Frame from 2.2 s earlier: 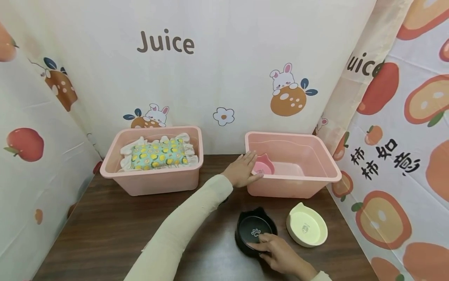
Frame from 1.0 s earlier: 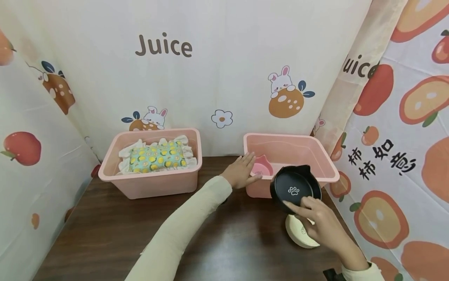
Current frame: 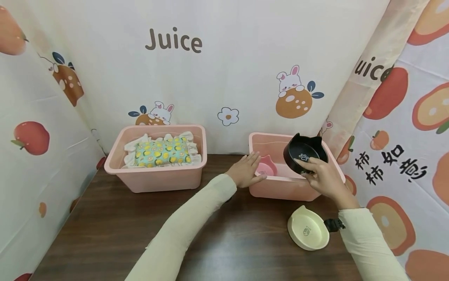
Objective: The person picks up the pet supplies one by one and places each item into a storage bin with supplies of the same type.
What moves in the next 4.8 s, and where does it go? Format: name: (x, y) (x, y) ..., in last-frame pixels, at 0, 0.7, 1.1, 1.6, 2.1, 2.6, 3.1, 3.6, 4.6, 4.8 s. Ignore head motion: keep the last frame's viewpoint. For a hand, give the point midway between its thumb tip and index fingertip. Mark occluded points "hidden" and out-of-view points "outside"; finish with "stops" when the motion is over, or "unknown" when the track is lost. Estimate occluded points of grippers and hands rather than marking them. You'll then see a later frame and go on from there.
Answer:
black cat-ear pet bowl: (305, 155) (299, 154) (296, 157) (293, 161) (289, 165) stops
right hand: (301, 169) (298, 163) (294, 164) (292, 168) (291, 172) (291, 174) (292, 178) (291, 177) (287, 182) (286, 182)

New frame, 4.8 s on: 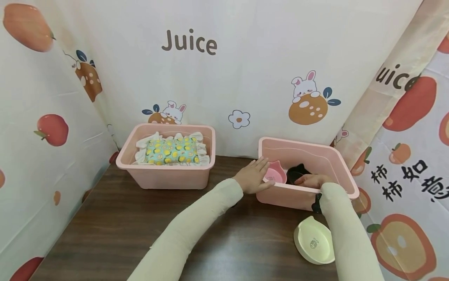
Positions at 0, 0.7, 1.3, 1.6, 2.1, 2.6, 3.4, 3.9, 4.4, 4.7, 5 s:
right hand: (296, 190) (292, 183) (288, 169) (293, 170) (314, 190) (327, 221) (303, 249) (298, 237) (300, 234) (301, 236) (302, 241)

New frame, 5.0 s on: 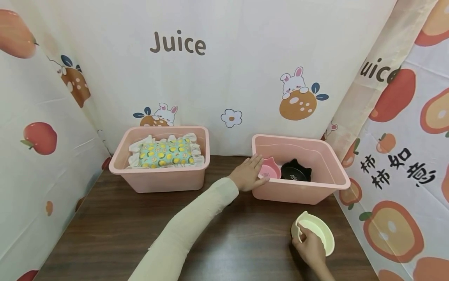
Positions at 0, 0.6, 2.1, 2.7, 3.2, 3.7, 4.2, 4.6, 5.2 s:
pale yellow cat-ear pet bowl: (313, 233) (313, 233) (328, 207) (324, 177) (309, 160) (298, 153) (284, 154) (274, 159) (272, 163)
right hand: (298, 234) (306, 243) (324, 229) (322, 198) (306, 178) (294, 166) (280, 165) (274, 170) (273, 174)

